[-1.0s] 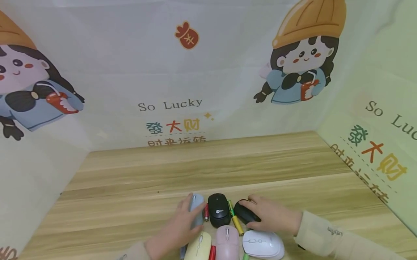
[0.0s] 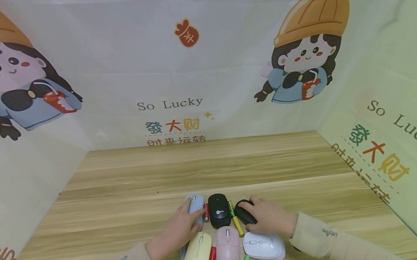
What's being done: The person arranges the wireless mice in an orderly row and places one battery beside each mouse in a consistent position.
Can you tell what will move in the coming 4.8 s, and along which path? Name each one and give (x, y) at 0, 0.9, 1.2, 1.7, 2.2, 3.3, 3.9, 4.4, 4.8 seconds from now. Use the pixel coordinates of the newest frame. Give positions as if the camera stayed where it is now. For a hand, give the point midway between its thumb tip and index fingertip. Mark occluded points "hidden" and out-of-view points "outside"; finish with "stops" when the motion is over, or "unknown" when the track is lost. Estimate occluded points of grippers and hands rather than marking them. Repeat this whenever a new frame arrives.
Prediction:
plain black mouse: (248, 212) (253, 194) (261, 179) (275, 163) (279, 156) (268, 159) (268, 159) (269, 161) (270, 162)
right hand: (235, 209) (242, 189) (250, 174) (263, 158) (269, 153) (256, 156) (257, 153) (238, 158) (231, 205)

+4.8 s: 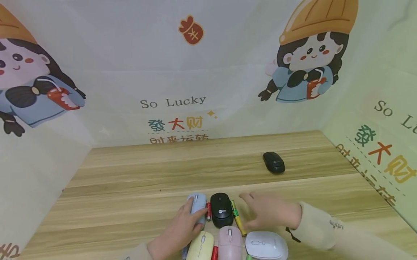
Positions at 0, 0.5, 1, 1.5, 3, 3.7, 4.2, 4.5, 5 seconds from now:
white mouse: (267, 246) (263, 246) (262, 246) (262, 245) (225, 166) (218, 165) stops
right hand: (234, 204) (247, 244) (245, 242) (243, 240) (215, 156) (210, 158) (209, 161) (209, 161) (208, 156)

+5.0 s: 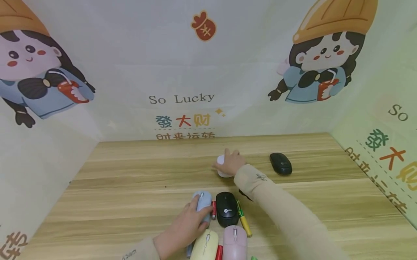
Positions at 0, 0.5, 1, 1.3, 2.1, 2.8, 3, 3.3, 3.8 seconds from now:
light blue mouse: (203, 207) (203, 207) (203, 207) (204, 207) (204, 205) (204, 205) (203, 205) (199, 198) (182, 172)
left hand: (206, 209) (206, 209) (207, 209) (203, 200) (200, 203) (200, 199) (199, 197) (195, 191) (179, 168)
right hand: (214, 155) (213, 190) (213, 204) stops

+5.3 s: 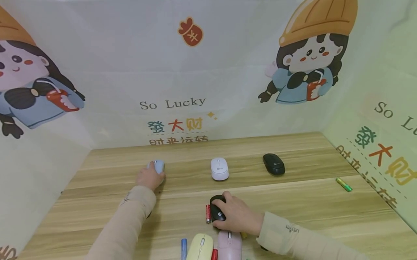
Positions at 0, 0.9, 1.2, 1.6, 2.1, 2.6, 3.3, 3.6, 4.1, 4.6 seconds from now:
black mouse with white logo: (219, 211) (219, 212) (219, 211) (219, 211) (219, 211) (218, 210) (217, 209) (217, 209) (226, 204) (269, 194)
left hand: (156, 165) (166, 169) (191, 200) (205, 229) (206, 234) (206, 234) (205, 245) stops
right hand: (207, 207) (207, 207) (207, 207) (207, 207) (208, 207) (206, 204) (205, 203) (205, 202) (212, 192) (251, 184)

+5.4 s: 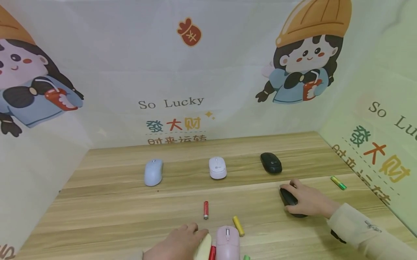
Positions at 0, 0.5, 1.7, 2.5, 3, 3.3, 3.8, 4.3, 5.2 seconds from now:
pink mouse: (227, 244) (227, 244) (227, 244) (227, 244) (223, 246) (222, 246) (222, 245) (221, 244) (224, 205)
right hand: (271, 192) (271, 192) (273, 195) (238, 202) (207, 234) (205, 240) (206, 238) (206, 238) (208, 190)

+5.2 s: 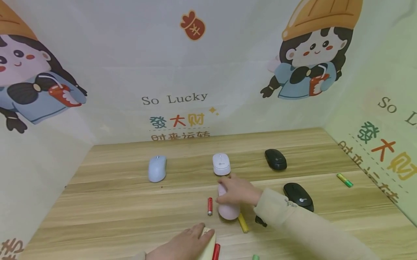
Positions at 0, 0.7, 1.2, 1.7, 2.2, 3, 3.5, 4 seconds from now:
pink mouse: (228, 202) (231, 203) (232, 210) (233, 208) (230, 207) stops
right hand: (211, 187) (214, 190) (214, 195) (215, 194) (214, 192) (240, 172) (278, 189) (279, 191)

